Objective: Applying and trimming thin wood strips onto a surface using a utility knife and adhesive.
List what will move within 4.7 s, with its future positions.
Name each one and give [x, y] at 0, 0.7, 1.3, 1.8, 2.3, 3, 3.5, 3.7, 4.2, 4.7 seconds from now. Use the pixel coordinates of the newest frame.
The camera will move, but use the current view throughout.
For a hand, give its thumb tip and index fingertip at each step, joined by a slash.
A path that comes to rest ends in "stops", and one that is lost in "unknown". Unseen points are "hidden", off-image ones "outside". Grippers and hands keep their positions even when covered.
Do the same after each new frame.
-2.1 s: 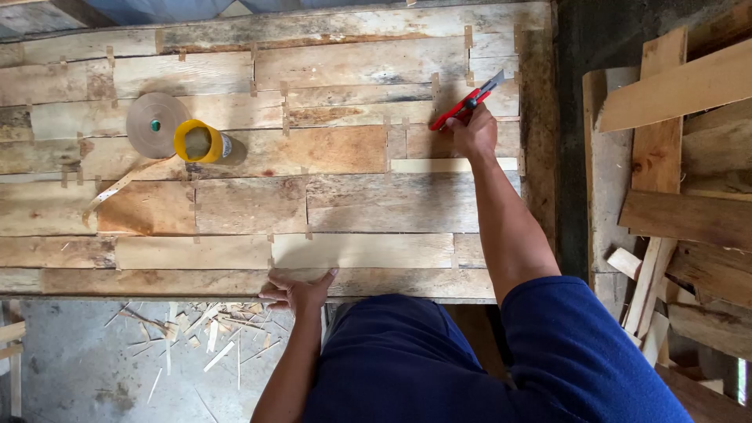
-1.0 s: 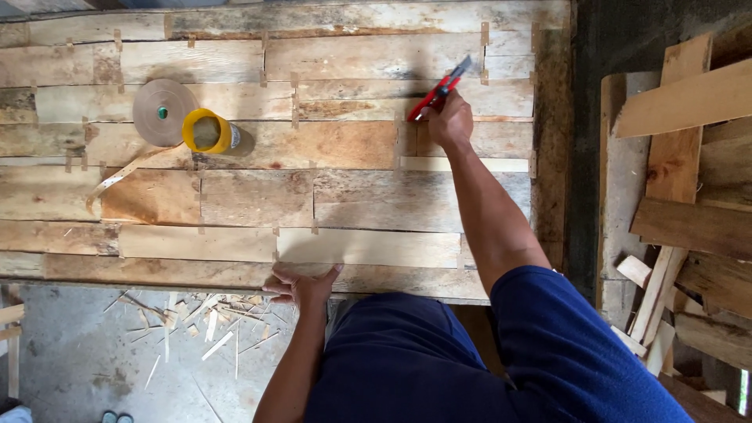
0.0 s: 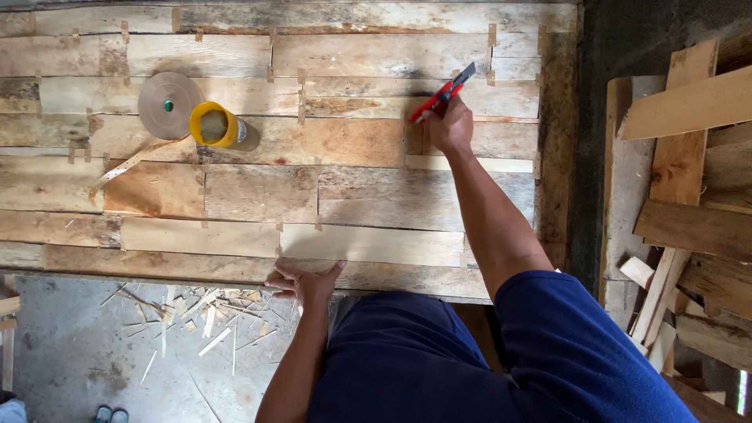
red utility knife: [444, 94] [429, 86] [433, 94] [428, 85] [430, 94] [544, 51] [529, 48] [529, 46] [534, 51] [524, 57]
left hand: [344, 261]/[273, 268] [344, 261]/[273, 268] [342, 262]/[272, 270] [343, 264]/[272, 269] [344, 263]/[273, 266] [318, 257]/[280, 261] [370, 245]/[326, 221] [379, 252]/[347, 222] stops
right hand: [426, 113]/[437, 103] [414, 106]/[426, 96] [417, 115]/[430, 106] [414, 106]/[424, 97] [417, 114]/[427, 103] [521, 61]/[540, 55] [507, 62]/[524, 54] [509, 65]/[526, 55] [511, 67]/[527, 59] [505, 81]/[519, 68]

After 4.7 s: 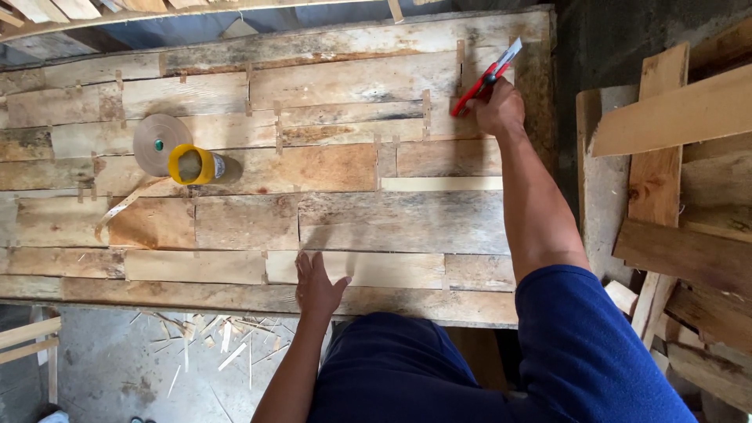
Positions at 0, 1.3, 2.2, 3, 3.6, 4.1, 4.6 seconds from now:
red utility knife: [488, 78] [499, 32] [500, 34] [500, 29] [542, 10] [557, 33] [559, 34]
right hand: [470, 104]/[484, 89] [484, 51]/[497, 34] [483, 53]/[498, 37] [479, 48]/[495, 37] [522, 34]/[539, 24] [543, 46]/[566, 31] [540, 46]/[571, 27]

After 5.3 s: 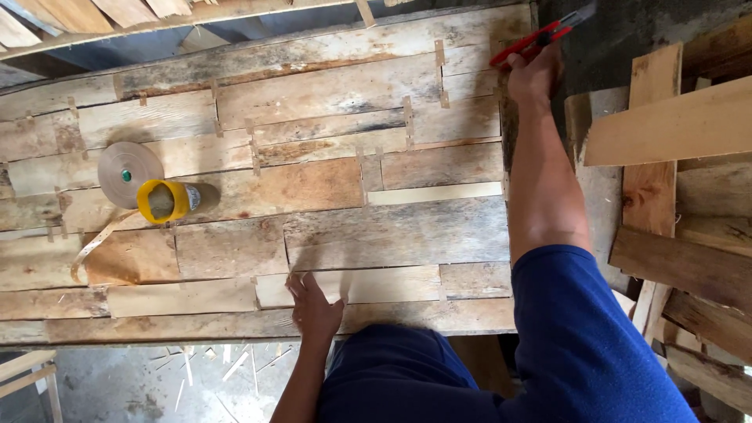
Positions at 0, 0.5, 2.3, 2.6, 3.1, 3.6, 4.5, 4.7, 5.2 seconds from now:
red utility knife: [539, 38] [525, 47] [412, 352] [394, 350] [291, 347] [161, 344] [101, 320] stops
strip of brown perforated paper tape: [79, 260] [79, 260] [79, 260] [79, 260] [79, 260] [79, 260] [107, 326] [105, 325] [117, 325]
left hand: [345, 301]/[309, 275] [351, 294]/[323, 274] outside outside [140, 304]/[144, 307] [139, 271]/[131, 281] [124, 311]/[114, 291] [126, 312]/[115, 290] [138, 310]/[130, 288]
right hand: [516, 58]/[541, 34] [503, 59]/[516, 39] [402, 349]/[409, 340] [387, 356]/[386, 348] [310, 360]/[307, 350] [195, 347]/[198, 339] [144, 304]/[146, 299] [151, 299]/[152, 293] [147, 304]/[149, 298]

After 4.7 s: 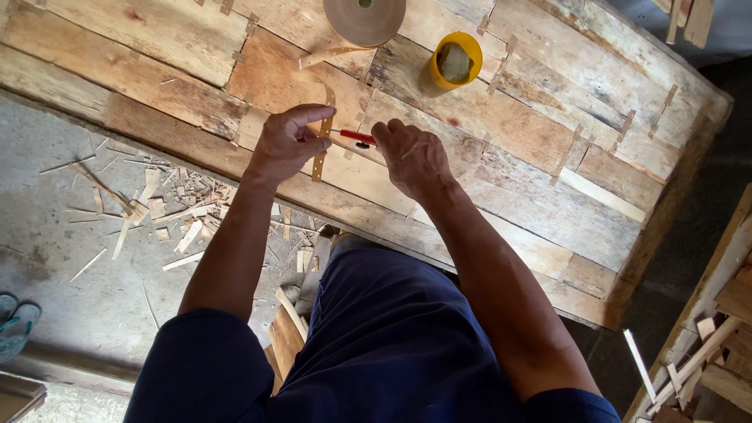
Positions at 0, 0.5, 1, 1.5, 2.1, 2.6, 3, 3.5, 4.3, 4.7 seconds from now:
red utility knife: [361, 139] [353, 143] [401, 160] [397, 170] [410, 198] stops
strip of brown perforated paper tape: [322, 147] [328, 154] [312, 152] [358, 168] [422, 158] [446, 110] [445, 98] [457, 61] [472, 76] [451, 55]
left hand: [330, 144]/[332, 111] [336, 149]/[340, 118] [325, 136]/[310, 94] [358, 145]/[357, 136] [424, 139]/[422, 135] [445, 117]/[434, 96] [436, 89]/[435, 88] [451, 51]/[418, 26] [456, 64]/[395, 43] [441, 58]/[403, 42]
right hand: [383, 147]/[386, 141] [373, 150]/[378, 144] [421, 174]/[419, 163] [413, 183]/[416, 161] [426, 156]/[406, 166] [446, 130]/[442, 131] [453, 115]/[452, 121] [466, 84]/[464, 90] [495, 99]/[491, 100] [467, 78]/[464, 82]

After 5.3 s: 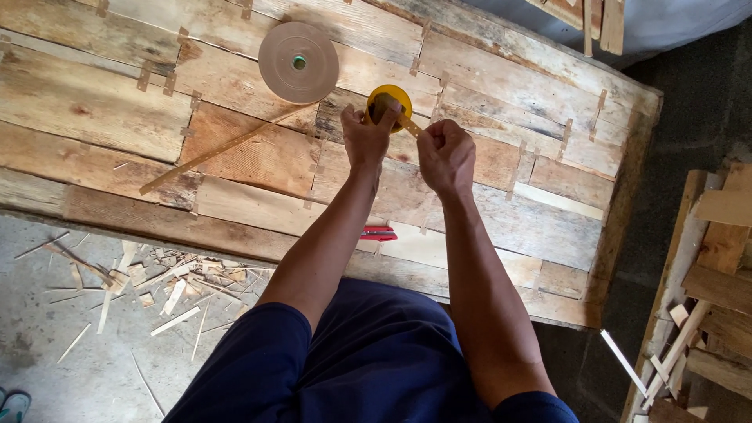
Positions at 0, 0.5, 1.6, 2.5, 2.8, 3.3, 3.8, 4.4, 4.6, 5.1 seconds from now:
red utility knife: [375, 233] [375, 233] [375, 233] [375, 233] [363, 237] [364, 237] [452, 226] [505, 253] [491, 240] [491, 240]
strip of brown perforated paper tape: [408, 123] [399, 115] [380, 104] [358, 106] [323, 129] [320, 173] [391, 209] [545, 241] [567, 240] [605, 233]
left hand: [394, 104]/[350, 106] [402, 114]/[386, 92] [365, 96]/[354, 97] [351, 99]/[339, 100] [302, 120]/[290, 119] [294, 151]/[289, 156] [384, 178]/[383, 176] [554, 213]/[556, 212] [579, 215]/[580, 218] [618, 212]/[616, 214]
right hand: [428, 135]/[426, 138] [418, 133]/[417, 138] [403, 156]/[403, 101] [415, 149]/[413, 112] [365, 245]/[366, 223] [373, 234]/[374, 229] [454, 232]/[456, 230] [509, 241]/[511, 232] [575, 230]/[571, 233] [650, 207]/[642, 204]

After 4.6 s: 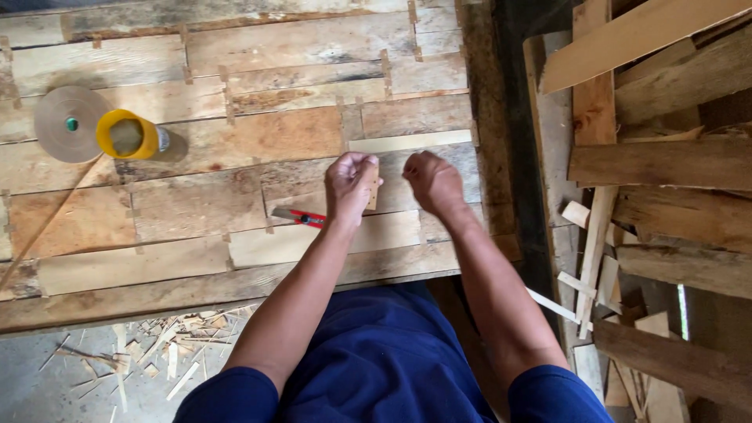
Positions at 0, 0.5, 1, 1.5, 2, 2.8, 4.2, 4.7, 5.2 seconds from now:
strip of brown perforated paper tape: [371, 190] [444, 159] [455, 137] [464, 120] [463, 127] [462, 130] [463, 126] [460, 126] [461, 143]
left hand: [372, 158]/[375, 161] [448, 131]/[449, 133] [450, 128]/[452, 123] [464, 109]/[464, 110] [454, 113]/[461, 114] [453, 116]/[459, 117] [430, 109]/[456, 116] [428, 109]/[455, 120] [431, 117]/[450, 125]
right hand: [404, 172]/[407, 175] [462, 113]/[458, 112] [459, 116]/[458, 115] [467, 91]/[468, 93] [470, 88]/[465, 93] [470, 98]/[469, 99] [467, 109]/[464, 87] [460, 107]/[460, 92] [427, 88]/[434, 80]

